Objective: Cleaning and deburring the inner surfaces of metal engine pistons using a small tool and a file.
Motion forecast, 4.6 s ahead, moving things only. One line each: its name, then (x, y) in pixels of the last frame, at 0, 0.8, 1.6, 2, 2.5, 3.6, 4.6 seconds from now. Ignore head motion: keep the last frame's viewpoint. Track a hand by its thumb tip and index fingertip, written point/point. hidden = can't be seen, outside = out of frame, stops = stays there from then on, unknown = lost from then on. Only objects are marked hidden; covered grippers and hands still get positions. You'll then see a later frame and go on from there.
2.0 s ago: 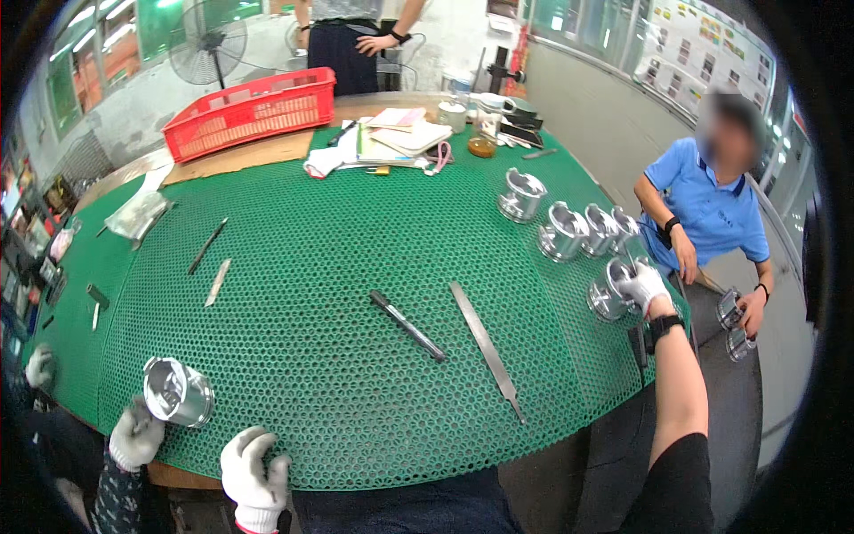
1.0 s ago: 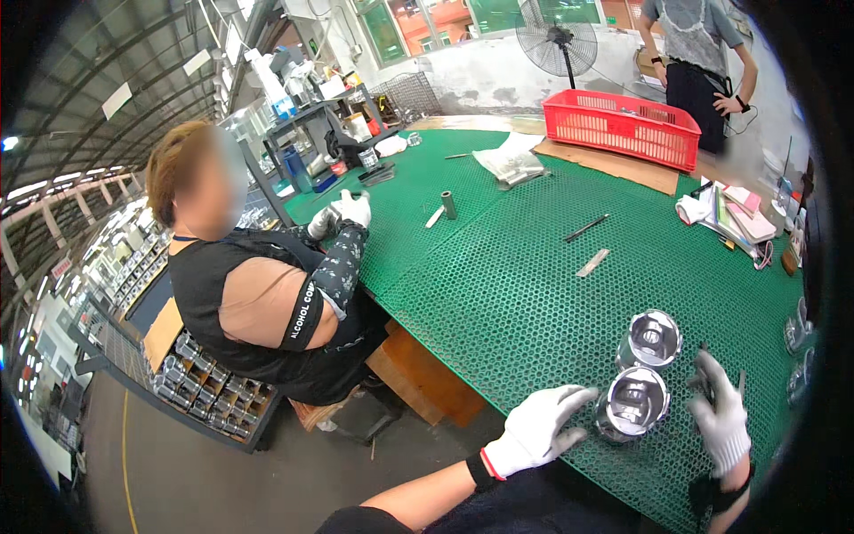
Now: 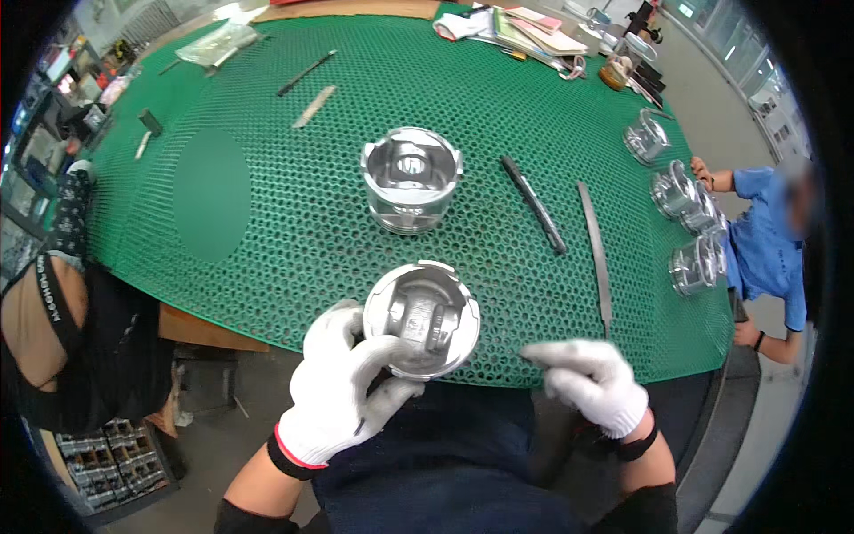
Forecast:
metal engine piston: (422, 320) (424, 327) (435, 314) (435, 332) (441, 332) (217, 180) (217, 180)
metal engine piston: (411, 179) (411, 179) (411, 179) (411, 179) (411, 179) (411, 179) (411, 326)
small deburring tool: hidden (472, 380) (535, 330) (508, 334) (500, 369) hidden hidden
left hand: (412, 386)/(408, 348) (426, 393)/(413, 362) (422, 384)/(418, 326) (433, 394)/(419, 358) (447, 397)/(423, 367) (303, 241)/(339, 176) (397, 384)/(389, 355)
right hand: (553, 370)/(529, 347) (517, 383)/(493, 365) (572, 346)/(546, 319) (549, 356)/(522, 321) (544, 383)/(519, 352) (568, 338)/(540, 320) (522, 333)/(497, 305)

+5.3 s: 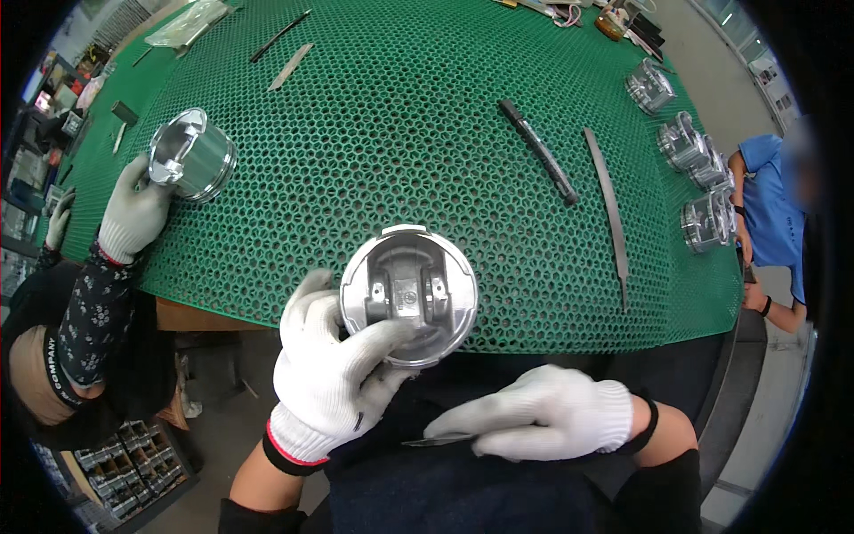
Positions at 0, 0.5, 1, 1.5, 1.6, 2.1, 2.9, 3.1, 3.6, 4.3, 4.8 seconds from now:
metal engine piston: (408, 296) (429, 273) (431, 296) (436, 298) (435, 297) (199, 209) (207, 197) (207, 197) (207, 197) hidden hidden
metal engine piston: (703, 223) (703, 223) (703, 223) (703, 223) (703, 223) (704, 225) (393, 287) (393, 284) (417, 304) (425, 316) (428, 266)
small deburring tool: (438, 439) (588, 299) (511, 331) (476, 365) (477, 361) (482, 339) (490, 298) (550, 263) (512, 327) (444, 417) (554, 294)
left hand: (413, 376)/(399, 329) (423, 355)/(393, 261) (438, 369)/(413, 326) (442, 373)/(421, 335) (437, 369)/(425, 330) (196, 246)/(170, 221) (389, 354)/(342, 265) (385, 354)/(365, 268) (411, 369)/(407, 337) (416, 386)/(406, 330) (412, 343)/(406, 288)
right hand: (486, 425)/(441, 393) (606, 326)/(576, 281) (556, 339)/(528, 305) (512, 389)/(484, 361) (495, 409)/(456, 386) (704, 235)/(711, 216) (512, 297)/(486, 250) (570, 285)/(550, 227) (541, 329)/(516, 301) (506, 413)/(459, 379) (586, 312)/(557, 277)

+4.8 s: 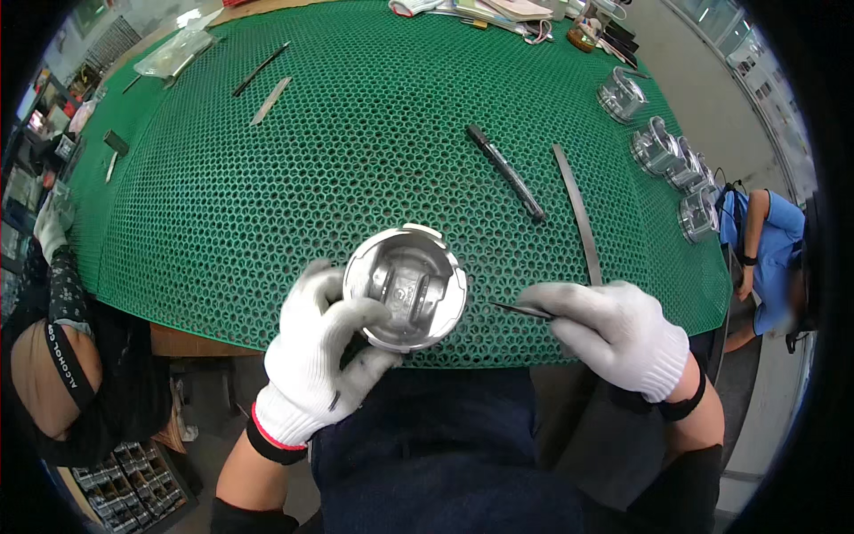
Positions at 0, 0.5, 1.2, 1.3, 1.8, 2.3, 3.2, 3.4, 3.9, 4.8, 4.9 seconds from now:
metal engine piston: (404, 288) (402, 293) (367, 277) (302, 226) (156, 222) (156, 222) (156, 222) (156, 222) hidden hidden hidden
metal engine piston: (699, 215) (699, 215) (699, 215) (699, 215) (699, 215) (699, 215) (676, 215) (557, 212) (417, 287) (418, 305) (423, 307)
small deburring tool: (524, 310) (476, 312) hidden hidden hidden hidden hidden hidden (540, 290) (431, 434) (416, 450)
left hand: (394, 360)/(384, 309) (403, 362)/(390, 329) (378, 332)/(364, 288) (316, 288)/(289, 251) (232, 278)/(189, 243) (356, 313)/(358, 300) (350, 323)/(354, 304) (357, 345)/(349, 288) (403, 353)/(399, 313) (418, 370)/(410, 340) (419, 382)/(417, 339)
right hand: (557, 325)/(527, 294) (519, 336)/(496, 300) (519, 364)/(487, 351) (537, 324)/(514, 310) (532, 297)/(510, 283) (533, 339)/(512, 306) (675, 226)/(679, 220) (588, 258)/(591, 243) (558, 309)/(533, 264) (479, 415)/(444, 380) (481, 435)/(436, 398)

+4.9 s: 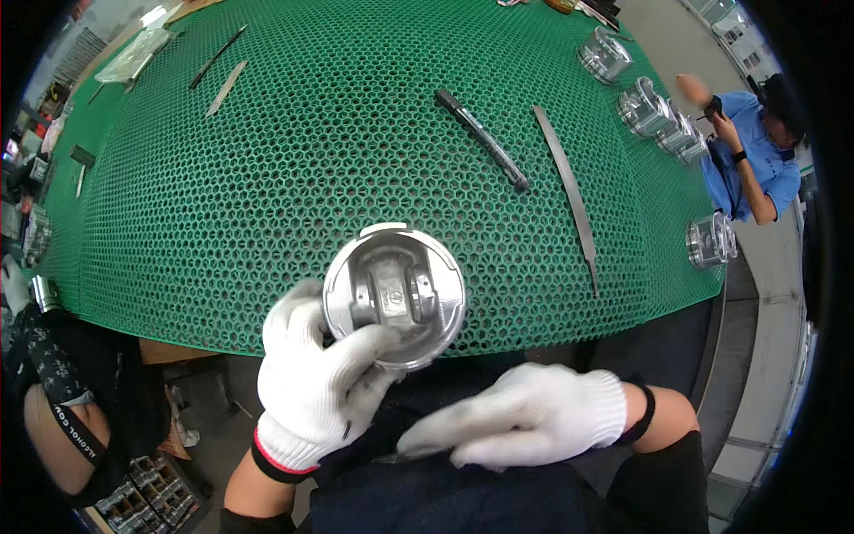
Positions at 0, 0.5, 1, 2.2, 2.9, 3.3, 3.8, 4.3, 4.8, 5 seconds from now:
metal engine piston: (394, 296) (409, 258) (401, 272) (186, 232) (178, 232) stops
metal engine piston: (707, 242) (707, 242) (707, 242) (707, 242) (699, 234) (638, 241) (371, 280) (394, 316) (393, 320) (395, 334)
small deburring tool: (398, 457) (524, 297) (485, 282) (661, 277) hidden hidden (544, 258) (492, 327) (440, 386) (467, 370)
left hand: (397, 378)/(389, 332) (399, 339)/(379, 277) (398, 349)/(394, 313) (169, 282)/(139, 247) (321, 317)/(308, 271) (256, 297)/(227, 229) (361, 354)/(324, 259) (384, 382)/(367, 349) (399, 390)/(381, 362) (388, 404)/(371, 344)
right hand: (466, 437)/(415, 398) (557, 311)/(530, 280) (529, 307)/(501, 277) (711, 240)/(721, 225) (695, 254)/(715, 232) (637, 280)/(649, 260) (545, 292)/(524, 234) (527, 327)/(495, 302) (479, 400)/(438, 374) (504, 403)/(455, 381)

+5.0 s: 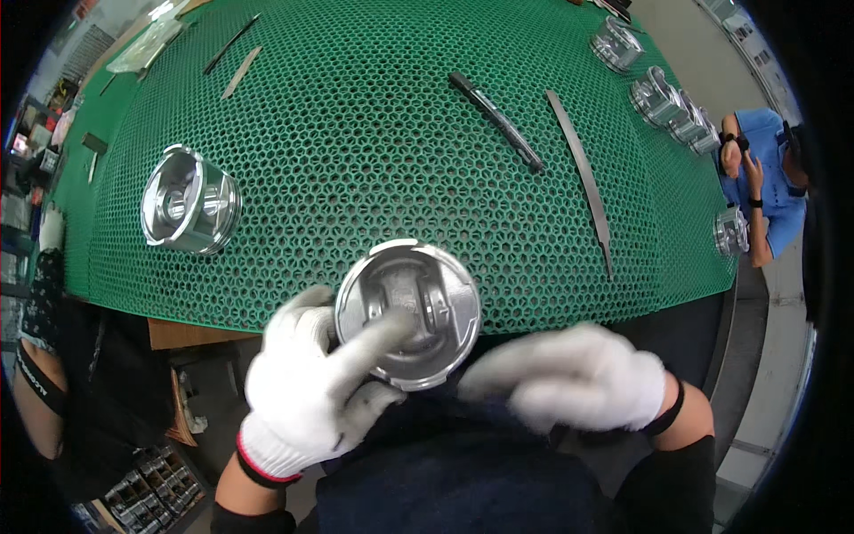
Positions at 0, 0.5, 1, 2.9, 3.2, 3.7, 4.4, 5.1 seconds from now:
metal engine piston: (407, 314) (400, 286) (404, 303) (149, 227) (149, 227) (149, 227) (149, 227) hidden
metal engine piston: (731, 231) (731, 231) (731, 231) (731, 231) (731, 231) (731, 231) (720, 227) (413, 293)
small deburring tool: (482, 351) (552, 304) (491, 320) (648, 288) (644, 285) hidden hidden (458, 335)
left hand: (399, 386)/(382, 322) (407, 368)/(386, 293) (421, 382)/(395, 345) (102, 287)/(123, 214) (130, 217)/(131, 176) (150, 304)/(187, 234) (281, 309)/(280, 280) (408, 357)/(368, 279)
right hand: (520, 385)/(469, 362) (586, 327)/(557, 293) (532, 345)/(506, 312) (691, 231)/(680, 203) (688, 230)/(677, 204) (658, 247)/(639, 229) (717, 243)/(722, 240) (483, 333)/(450, 293)

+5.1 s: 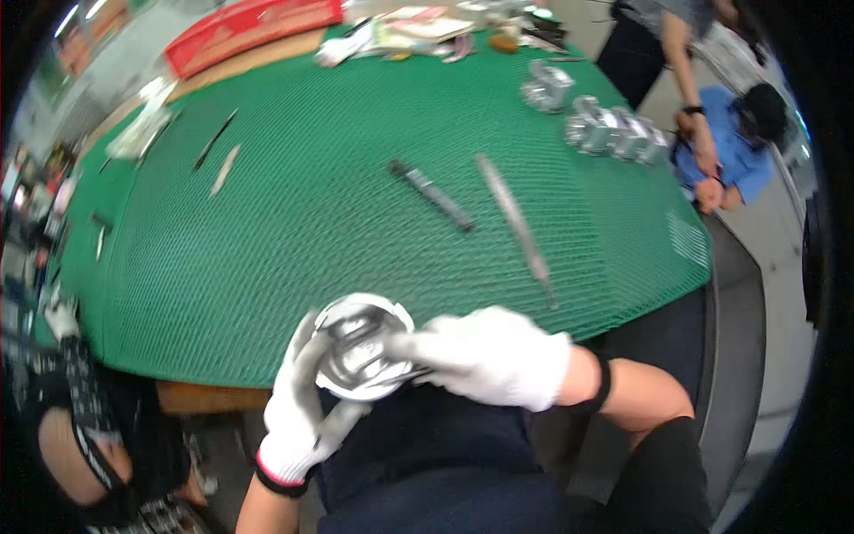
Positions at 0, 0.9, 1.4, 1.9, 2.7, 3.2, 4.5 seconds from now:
metal engine piston: (363, 347) (365, 357) (363, 358) (360, 358) (360, 371) (361, 339) (367, 342)
small deburring tool: (404, 376) (439, 346) (507, 354) (554, 358) (513, 347) (476, 336) (520, 291)
long flat metal file: (515, 226) (515, 226) (515, 226) (511, 303) (489, 252) (468, 239) (468, 239)
left hand: (373, 400)/(328, 339) (380, 414)/(356, 390) (384, 417)/(356, 391) (374, 418)/(350, 389) (362, 432)/(343, 372) (369, 400)/(347, 358) (356, 414)/(313, 324)
right hand: (428, 374)/(390, 343) (482, 361)/(450, 333) (513, 263)/(513, 216) (555, 364)/(546, 320) (543, 338)/(537, 278) (509, 340)/(474, 318) (519, 303)/(491, 290)

